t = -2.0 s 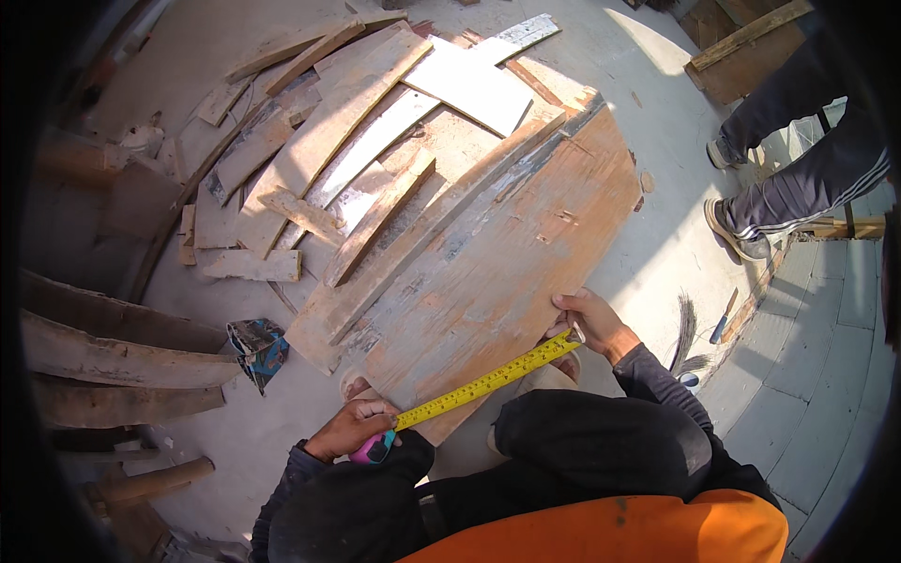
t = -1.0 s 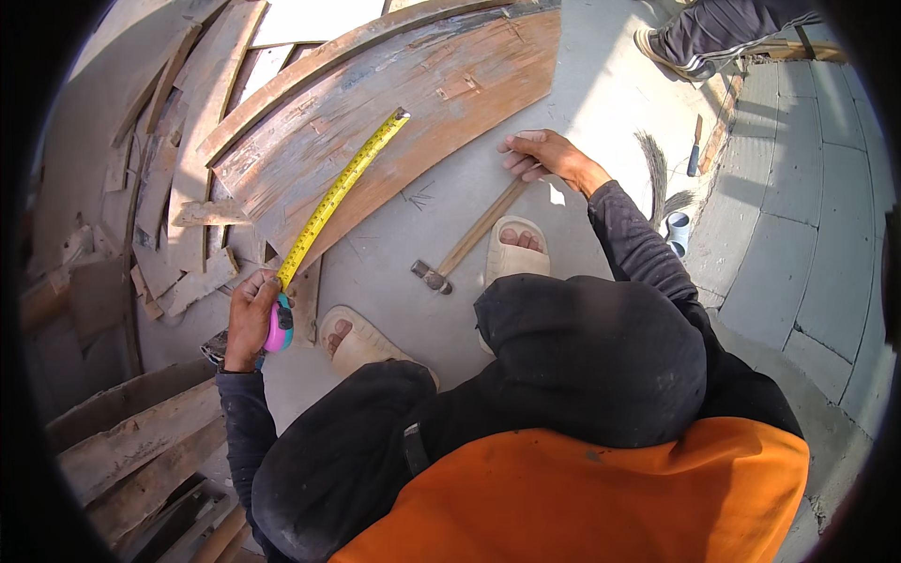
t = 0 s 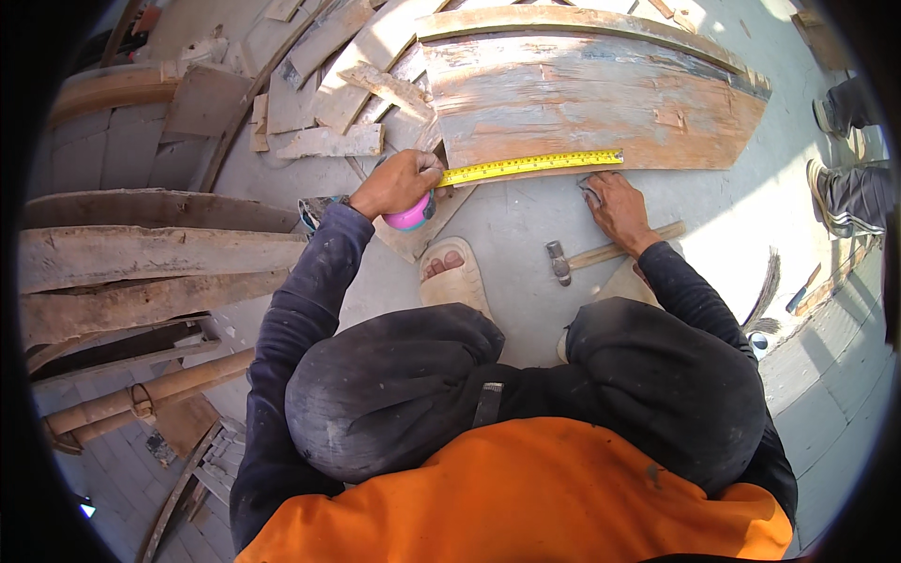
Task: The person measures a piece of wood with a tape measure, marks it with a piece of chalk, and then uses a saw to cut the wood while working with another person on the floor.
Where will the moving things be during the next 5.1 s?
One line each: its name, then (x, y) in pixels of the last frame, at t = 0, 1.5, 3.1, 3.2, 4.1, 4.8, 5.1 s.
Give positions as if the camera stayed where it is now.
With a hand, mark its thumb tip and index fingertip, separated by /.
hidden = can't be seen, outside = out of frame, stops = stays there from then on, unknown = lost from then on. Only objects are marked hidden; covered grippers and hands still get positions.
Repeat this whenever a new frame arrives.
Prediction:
right hand: (590, 197)/(589, 183) (593, 203)/(589, 184) (626, 164)/(629, 161) (622, 166)/(627, 163) (624, 175)/(627, 170) (627, 174)/(631, 171) (625, 167)/(628, 162)

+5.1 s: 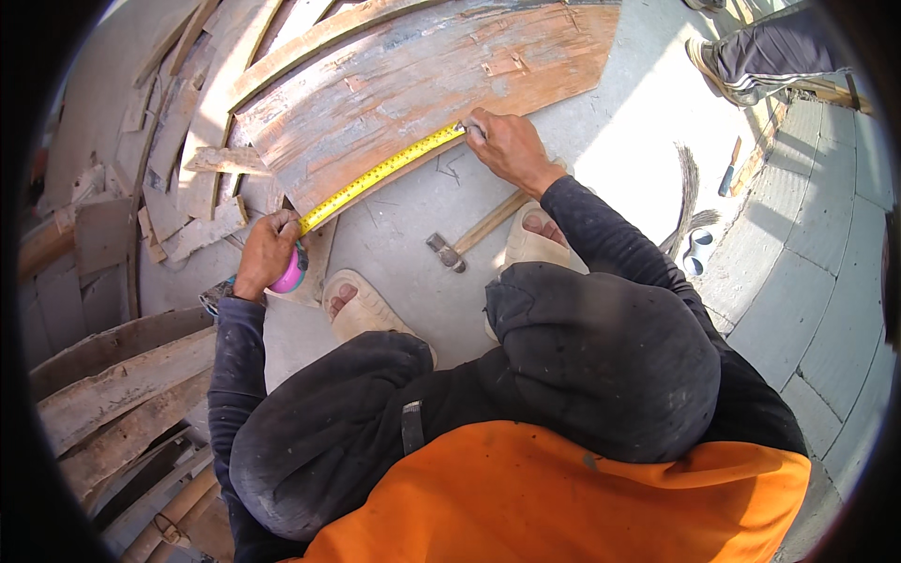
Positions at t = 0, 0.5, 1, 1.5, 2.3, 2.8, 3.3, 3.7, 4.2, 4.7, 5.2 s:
pink and teal tape measure: (289, 269) (288, 272) (242, 246) (188, 190) (201, 170) (191, 161) (190, 157) (195, 158) stops
left hand: (295, 224)/(298, 236) (294, 224)/(296, 237) (244, 194)/(253, 209) (191, 143)/(199, 154) (215, 122)/(219, 130) (208, 115)/(213, 123) (208, 111)/(214, 120) (209, 111)/(216, 119) stops
right hand: (470, 133)/(474, 125) (472, 131)/(475, 126) (503, 79)/(501, 77) outside outside outside outside outside outside outside outside

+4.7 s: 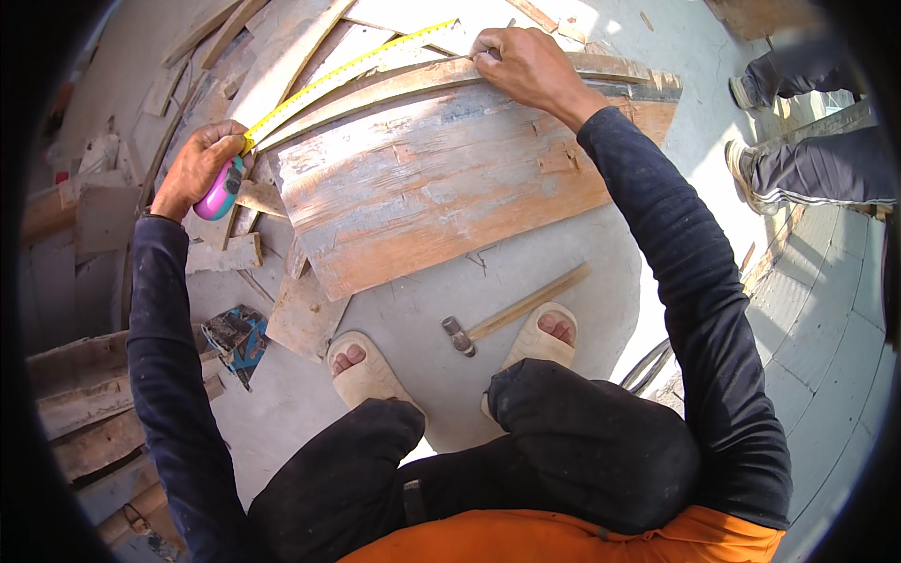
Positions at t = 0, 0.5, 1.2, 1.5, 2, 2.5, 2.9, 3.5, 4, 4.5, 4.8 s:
pink and teal tape measure: (220, 190) (220, 190) (215, 189) (216, 191) (215, 187) (215, 188) (216, 189) (218, 216) (336, 398) (323, 385) (314, 401)
left hand: (239, 140)/(245, 152) (240, 141)/(247, 143) (239, 140)/(244, 149) (239, 142)/(244, 148) (236, 139)/(244, 145) (238, 137)/(245, 147) (235, 139)/(242, 149) (227, 164)/(235, 173) (342, 359)/(354, 361) (328, 351)/(333, 348) (331, 366)/(337, 365)
right hand: (489, 58)/(487, 62) (484, 62)/(484, 61) (485, 56)/(483, 58) (491, 87)/(498, 89) (480, 103)/(482, 93) (498, 158)/(498, 154) (505, 183)/(505, 178) (527, 220)/(529, 217) (539, 293)/(530, 286) (547, 259)/(542, 244) (517, 268)/(517, 259)

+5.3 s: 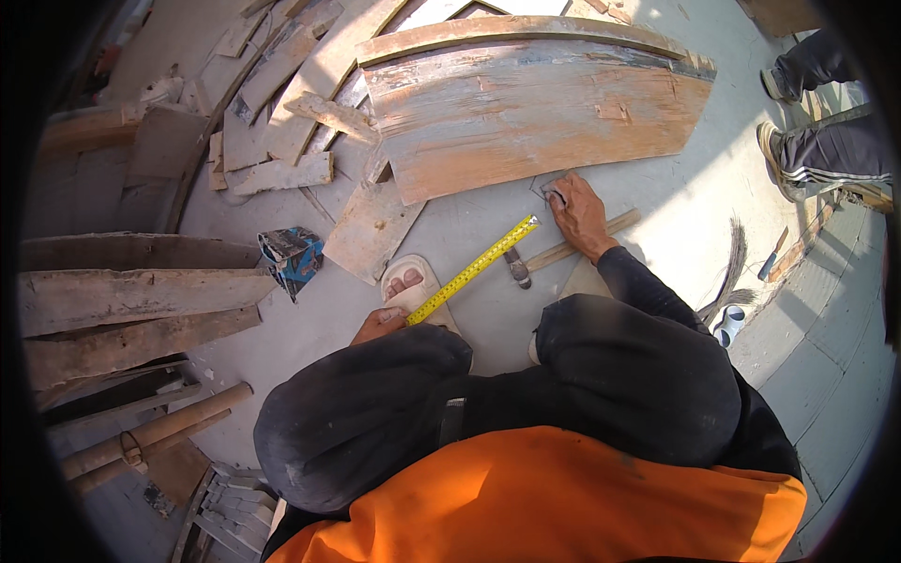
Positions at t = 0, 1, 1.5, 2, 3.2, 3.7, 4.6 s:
pink and teal tape measure: (373, 325) (397, 328) (392, 328) (392, 328) (338, 205) (367, 231) (424, 303)
wide weathered board with edge batten: (532, 106) (532, 106) (532, 106) (532, 106) (539, 90) (520, 94) (523, 90)
small metal nails: (542, 190) (555, 195) (564, 203) hidden hidden (542, 224) (248, 265)
left hand: (406, 315)/(410, 320) (398, 314)/(407, 314) (398, 313)/(406, 316) (397, 312)/(404, 314) (340, 152)/(359, 151) (370, 180)/(384, 181) (407, 282)/(420, 274)
right hand: (551, 196)/(550, 188) (555, 201)/(560, 195) (564, 194)/(560, 203) (542, 192)/(542, 186) (518, 176)/(524, 160) (541, 203)/(538, 212) (249, 233)/(255, 248)

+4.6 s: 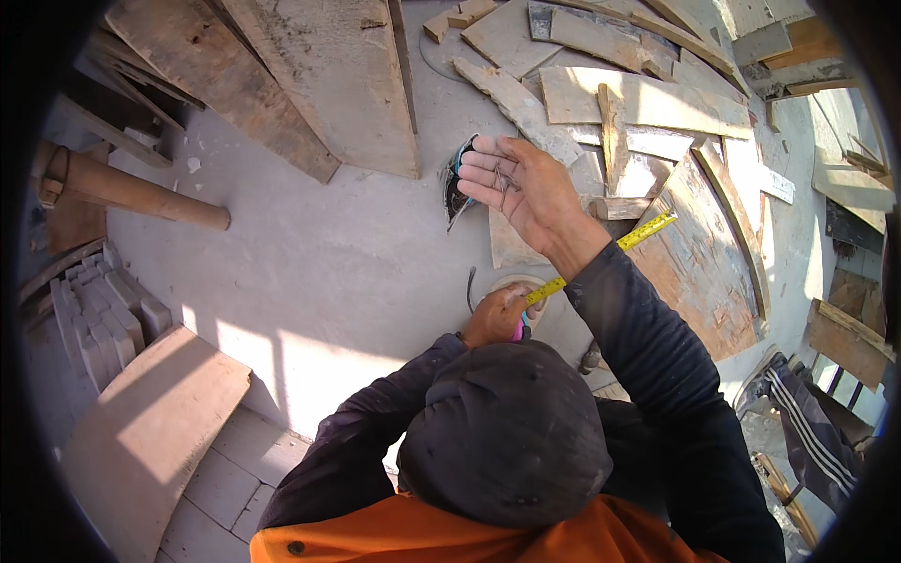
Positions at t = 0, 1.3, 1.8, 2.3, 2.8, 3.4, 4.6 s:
pink and teal tape measure: (521, 327) (548, 285) (612, 219) (652, 134) (642, 118) (642, 120) (619, 170)
left hand: (527, 301)/(535, 302) (583, 260)/(582, 274) (662, 229)/(638, 218) (697, 147)/(677, 135) (685, 135)/(672, 124) (683, 135)/(673, 122) (658, 175)/(642, 172)
right hand: (508, 139)/(479, 148) (773, 301)/(768, 287) (739, 307)/(734, 299) (755, 242)/(748, 235) (750, 238)/(747, 238) (748, 241)/(744, 238) (722, 283)/(716, 280)

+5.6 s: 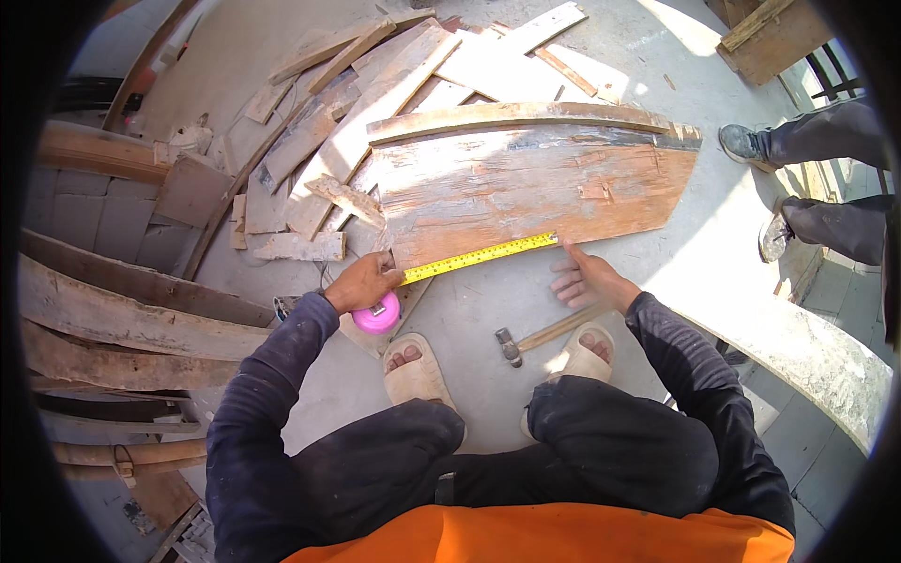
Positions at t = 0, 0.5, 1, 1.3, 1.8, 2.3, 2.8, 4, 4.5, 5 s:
pink and teal tape measure: (376, 311) (414, 390) (382, 407) hidden hidden hidden hidden (365, 376) stops
wide weathered board with edge batten: (532, 183) (592, 195) (634, 231) (635, 229) (632, 240) stops
narrow stained plank with attached wood block: (394, 312) (394, 312) (394, 312) (394, 312) (394, 312) (354, 267) (275, 171) (385, 185) (492, 201) (532, 162)
left hand: (399, 275)/(396, 275) (450, 350)/(463, 352) (380, 385)/(383, 389) (375, 389)/(376, 391) (382, 388)/(372, 385) (391, 374)/(387, 366) (380, 349)/(369, 330) (380, 176)/(394, 166) (475, 183)/(472, 173) (496, 148)/(490, 142)
right hand: (565, 242)/(556, 266) (686, 218)/(674, 203) (704, 242)/(696, 235) (691, 245)/(685, 244) (537, 192)/(522, 161) (442, 187)/(419, 166) (461, 185)/(475, 137) (498, 152)/(457, 147) (519, 166)/(485, 161) (588, 156)/(546, 162)

